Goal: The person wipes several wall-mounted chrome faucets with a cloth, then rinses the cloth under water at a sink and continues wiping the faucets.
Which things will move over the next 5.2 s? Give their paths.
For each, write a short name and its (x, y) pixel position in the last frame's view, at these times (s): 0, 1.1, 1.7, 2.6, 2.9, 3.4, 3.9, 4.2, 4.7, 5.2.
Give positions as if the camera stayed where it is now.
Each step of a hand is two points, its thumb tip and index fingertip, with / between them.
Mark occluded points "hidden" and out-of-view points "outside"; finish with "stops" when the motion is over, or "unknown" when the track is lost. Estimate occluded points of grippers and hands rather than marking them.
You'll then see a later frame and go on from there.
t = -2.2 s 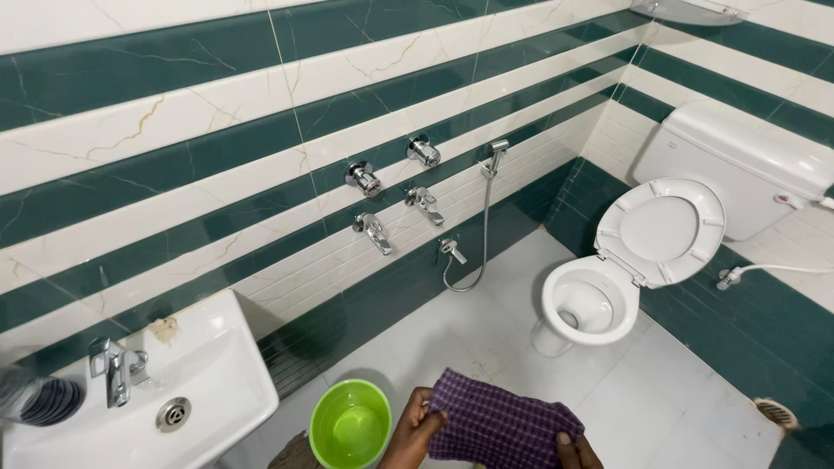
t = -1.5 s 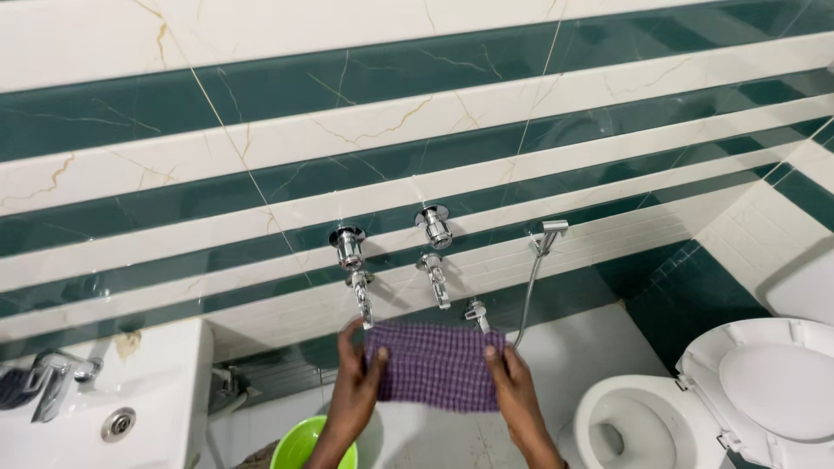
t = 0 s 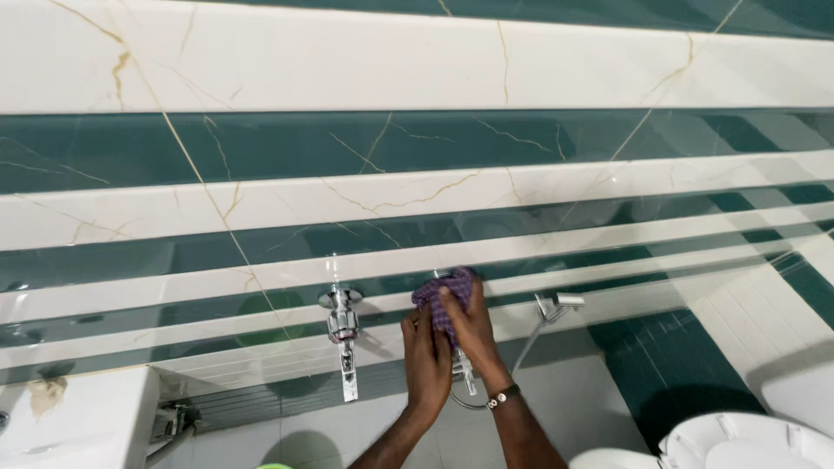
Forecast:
purple checkered cloth: (443, 296) (455, 286) (443, 281) (425, 320) (377, 376) (317, 322) (322, 322) (322, 314) (315, 304) (326, 330)
left hand: (438, 327)/(434, 314) (465, 317)/(456, 289) (422, 314)/(424, 296) (411, 363)/(427, 359) (349, 414)/(354, 377) (318, 373)/(306, 332) (326, 380)/(308, 332) (329, 361)/(303, 312) (336, 356)/(309, 316) (320, 370)/(304, 328)
right hand: (438, 293)/(452, 279) (469, 290)/(450, 293) (436, 296)/(447, 275) (419, 343)/(414, 319) (409, 383)/(407, 356) (313, 358)/(322, 322) (307, 353)/(313, 316) (324, 332)/(330, 314) (302, 335)/(314, 304) (329, 358)/(340, 322)

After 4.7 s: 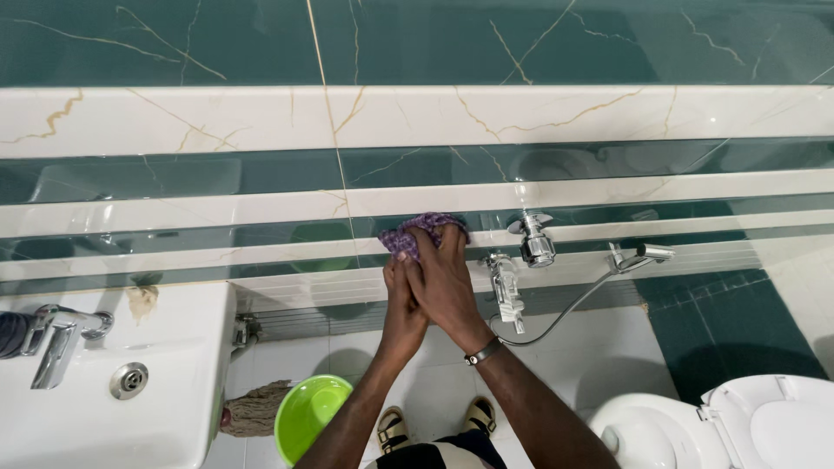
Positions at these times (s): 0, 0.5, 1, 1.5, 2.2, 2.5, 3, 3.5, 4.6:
purple checkered cloth: (420, 232) (427, 259) (423, 272) (429, 317) (421, 283) (424, 325) (429, 295) (405, 310) (478, 372)
left hand: (435, 286)/(411, 243) (422, 297)/(408, 254) (406, 310)/(414, 282) (398, 324)/(389, 292) (403, 300)/(413, 289) (413, 341)/(411, 318) (428, 302)/(423, 279) (425, 299)/(406, 272) (434, 379)/(430, 340)
right hand: (407, 261)/(418, 231) (430, 287)/(435, 254) (408, 300)/(404, 266) (456, 319)/(469, 287) (401, 301)/(399, 274) (416, 345)/(411, 315) (443, 279)/(434, 267) (421, 294)/(422, 277) (519, 353)/(536, 329)

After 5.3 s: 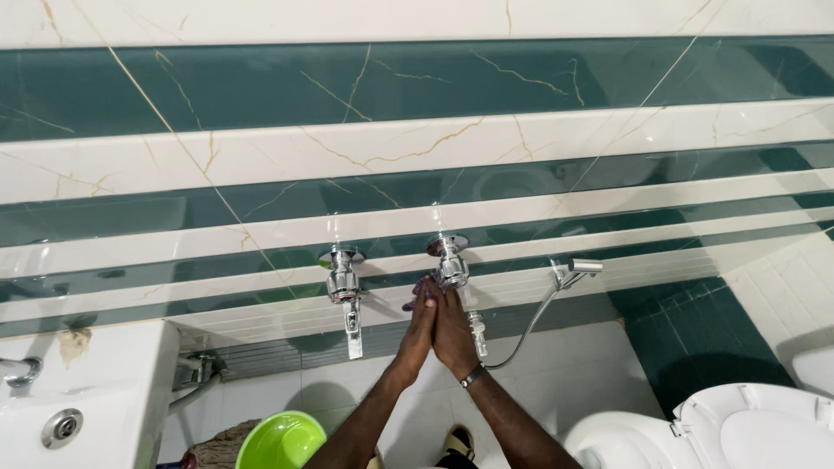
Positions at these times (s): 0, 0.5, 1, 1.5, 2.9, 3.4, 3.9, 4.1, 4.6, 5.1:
purple checkered cloth: (420, 290) (464, 329) (456, 307) (448, 325) (411, 386) (433, 340) (430, 365) (430, 393) (299, 273) (306, 281)
left hand: (428, 300)/(423, 284) (426, 318)/(421, 296) (461, 281)/(452, 260) (455, 336)/(437, 306) (370, 408)/(366, 380) (427, 344)/(424, 309) (425, 343)/(437, 336) (414, 399)/(413, 386) (292, 297)/(286, 266) (282, 292)/(287, 270)
right hand: (428, 309)/(429, 277) (485, 316)/(512, 291) (468, 279)/(460, 267) (441, 318)/(461, 286) (457, 341)/(452, 340) (444, 333)/(445, 320) (433, 324)/(452, 309) (448, 364)/(447, 367) (306, 287)/(316, 261) (296, 281)/(302, 262)

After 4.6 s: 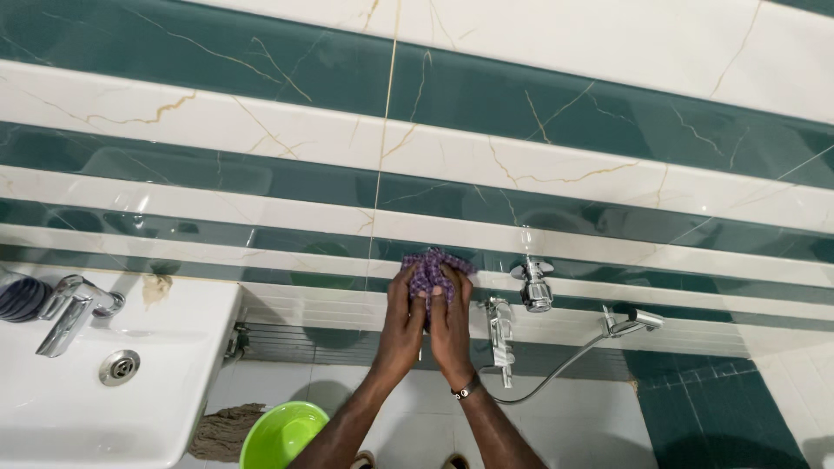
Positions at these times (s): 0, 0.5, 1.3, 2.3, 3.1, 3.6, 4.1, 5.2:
purple checkered cloth: (431, 275) (430, 284) (419, 332) (439, 289) (551, 342) (545, 289) (582, 314) (543, 338)
left hand: (426, 295)/(420, 265) (408, 288)/(408, 268) (390, 329)/(378, 325) (422, 300)/(425, 285) (530, 348)/(512, 304) (555, 328)/(536, 288) (582, 321)/(578, 283) (541, 361)/(540, 357)
right hand: (438, 289)/(440, 267) (427, 281)/(428, 264) (461, 306)/(451, 301) (445, 311)/(456, 285) (601, 356)/(591, 333) (556, 299)/(553, 282) (597, 336)/(574, 315) (559, 350)/(557, 327)

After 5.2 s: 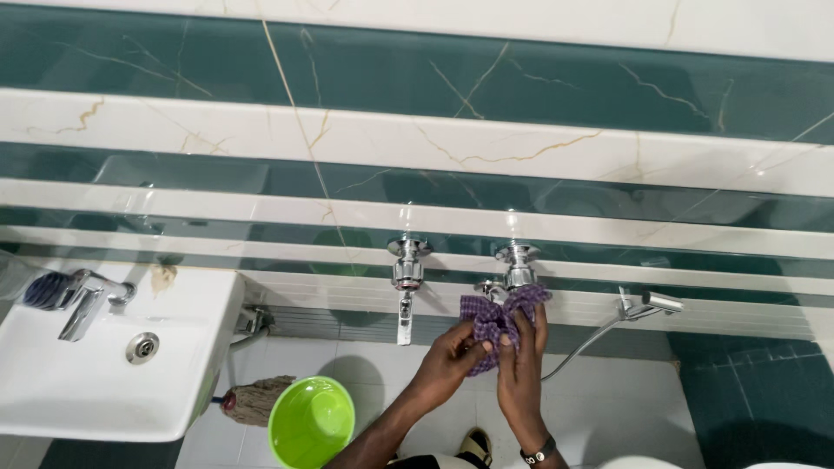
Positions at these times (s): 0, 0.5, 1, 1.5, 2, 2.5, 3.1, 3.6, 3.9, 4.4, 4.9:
purple checkered cloth: (496, 322) (373, 297) (380, 310) (394, 312) (449, 376) (491, 289) (503, 308) (516, 326) (512, 328) (497, 337) (503, 325)
left hand: (490, 346)/(493, 341) (387, 309)/(400, 306) (385, 335)/(394, 319) (388, 335)/(392, 313) (433, 366)/(430, 345) (494, 316)/(495, 297) (501, 325)/(490, 308) (515, 305)/(498, 291) (522, 306)/(512, 297) (489, 317)/(489, 325) (489, 318)/(506, 323)
right hand: (509, 335)/(515, 310) (387, 299)/(394, 284) (381, 329)/(394, 297) (379, 341)/(395, 308) (476, 376)/(478, 355) (504, 313)/(507, 294) (520, 327)/(521, 302) (531, 300)/(513, 286) (514, 307)/(510, 290) (510, 326)/(506, 304) (511, 331)/(510, 306)

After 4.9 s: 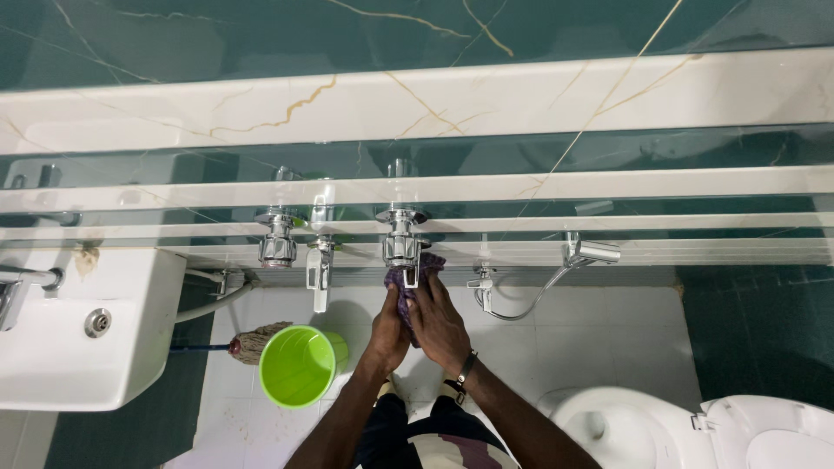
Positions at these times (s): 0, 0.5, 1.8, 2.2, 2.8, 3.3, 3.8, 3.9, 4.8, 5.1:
purple checkered cloth: (409, 294) (415, 364) (389, 334) (399, 305) (401, 439) outside outside outside outside outside
left hand: (392, 288)/(421, 289) (383, 345)/(383, 341) (386, 362)/(389, 342) (398, 319)/(399, 293) (399, 438)/(404, 412) outside outside outside outside outside
right hand: (410, 302)/(416, 273) (444, 331)/(428, 331) (393, 353)/(404, 318) (405, 310)/(409, 283) (409, 414)/(408, 388) outside outside outside (83, 429)/(87, 413) (11, 388)/(13, 380)

